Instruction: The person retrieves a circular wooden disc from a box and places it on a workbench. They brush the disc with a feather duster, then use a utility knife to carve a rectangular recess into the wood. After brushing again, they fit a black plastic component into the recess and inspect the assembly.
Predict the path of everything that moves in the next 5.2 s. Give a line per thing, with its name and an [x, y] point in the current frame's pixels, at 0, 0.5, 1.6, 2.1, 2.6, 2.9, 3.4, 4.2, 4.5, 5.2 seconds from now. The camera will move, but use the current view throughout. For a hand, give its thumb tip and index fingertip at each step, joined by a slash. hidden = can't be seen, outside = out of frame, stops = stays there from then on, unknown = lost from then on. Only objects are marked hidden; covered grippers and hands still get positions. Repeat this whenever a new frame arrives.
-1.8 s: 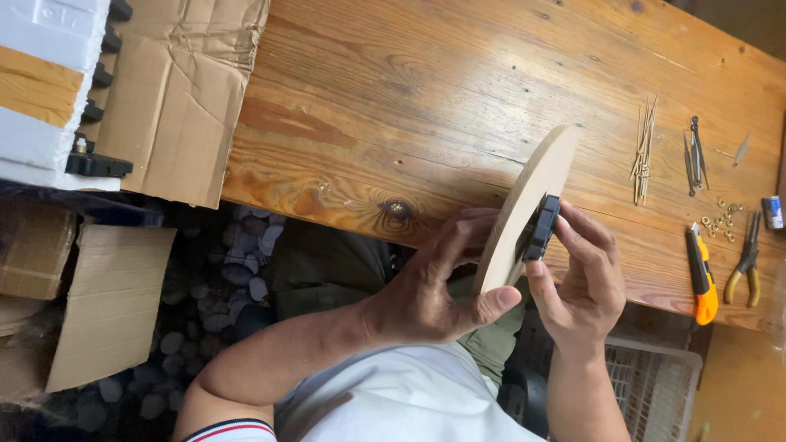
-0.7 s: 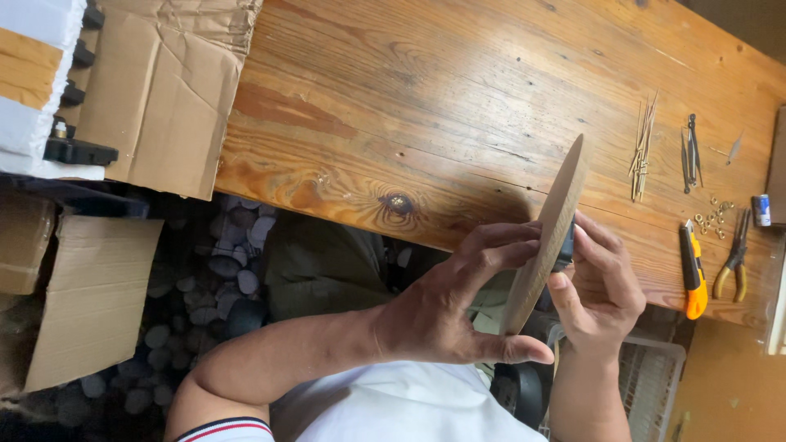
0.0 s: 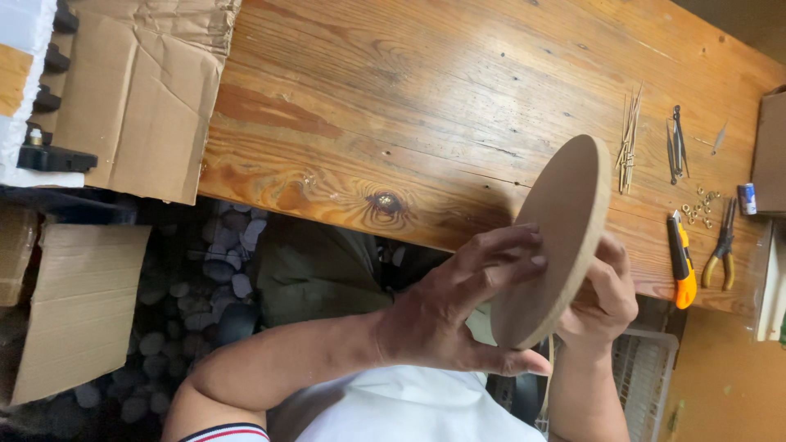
round wooden disc: [550, 243] [588, 256] [575, 239] [565, 218] [565, 220] [562, 222] [574, 228] [557, 231] [565, 229] [571, 232]
black plastic clock mechanism: hidden hidden hidden [571, 241] [568, 242] [566, 245] [571, 252] [551, 254] [558, 253] [561, 254]
left hand: [538, 382]/[542, 273] [566, 377]/[582, 308] [543, 330]/[545, 269] [507, 258]/[502, 197] [519, 260]/[520, 214] [519, 260]/[521, 216] [521, 264]/[528, 222] [527, 267]/[483, 225] [529, 282]/[473, 191] [523, 286]/[483, 211]
right hand: [568, 283]/[576, 260] [617, 293]/[580, 232] [545, 300]/[591, 268] [604, 250]/[713, 196] [579, 264]/[609, 233] [579, 266]/[602, 237] [598, 270]/[726, 200] [564, 273]/[702, 227] [574, 270]/[714, 224] [581, 272]/[718, 229]

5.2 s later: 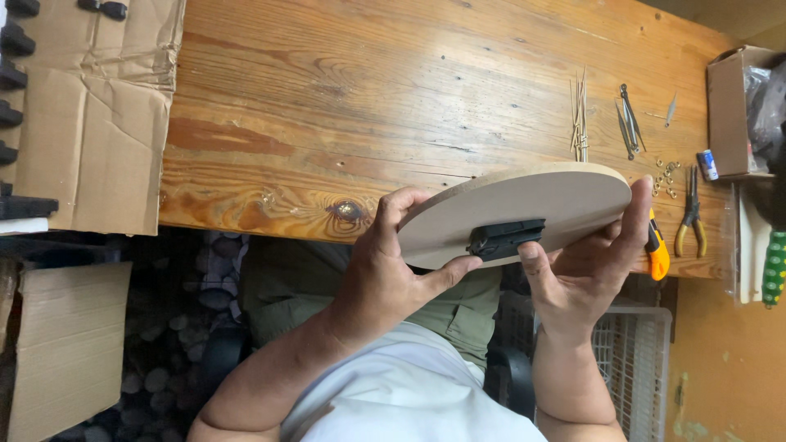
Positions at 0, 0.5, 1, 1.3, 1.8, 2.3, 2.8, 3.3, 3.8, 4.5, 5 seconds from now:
round wooden disc: [513, 216] [513, 222] [544, 258] [546, 306] [534, 295] [536, 249] [532, 248] [520, 251] [508, 232] stops
left hand: [476, 273]/[427, 206] [478, 270]/[427, 233] [459, 267]/[439, 260] [428, 297]/[437, 302] [422, 282]/[427, 287] [485, 285]/[449, 219] [483, 278]/[447, 228] [476, 278]/[437, 249] [458, 253]/[422, 227] [444, 243]/[425, 211] [444, 248]/[421, 211]
right hand: [531, 253]/[649, 195] [533, 257]/[627, 200] [571, 266]/[641, 225] [654, 321]/[649, 292] [630, 301]/[646, 278] [604, 252]/[642, 243] [554, 290]/[637, 240] [558, 271]/[615, 251] [528, 272]/[618, 217] [528, 262]/[624, 211] [528, 259]/[612, 218]

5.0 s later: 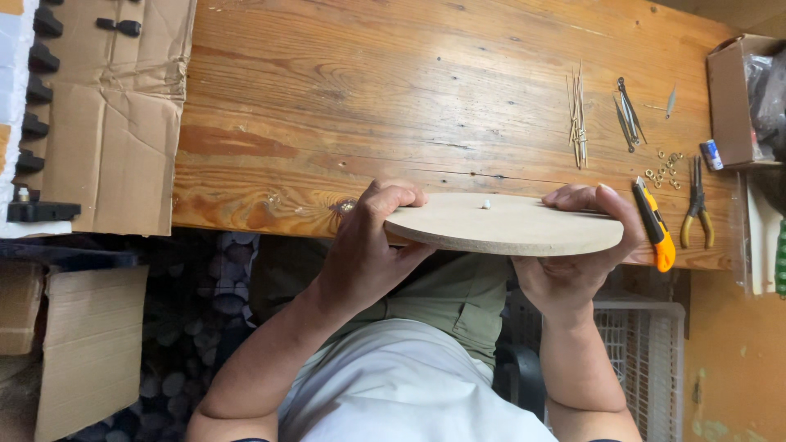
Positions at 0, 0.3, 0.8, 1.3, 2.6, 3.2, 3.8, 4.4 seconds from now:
round wooden disc: [502, 222] [502, 226] [503, 228] [495, 229] [497, 201] [499, 209] [504, 241] [489, 235]
left hand: [442, 242]/[418, 206] [443, 243]/[405, 220] [444, 245]/[406, 220] [459, 242]/[395, 202] [460, 229]/[395, 165] [453, 235]/[402, 177] [426, 235]/[411, 227] [415, 230]/[409, 230]
right hand: [523, 249]/[603, 205] [526, 248]/[593, 222] [524, 248]/[591, 225] [507, 260]/[586, 222] [495, 229]/[635, 198] [509, 238]/[619, 191] [543, 263]/[598, 249] [551, 251]/[558, 247]

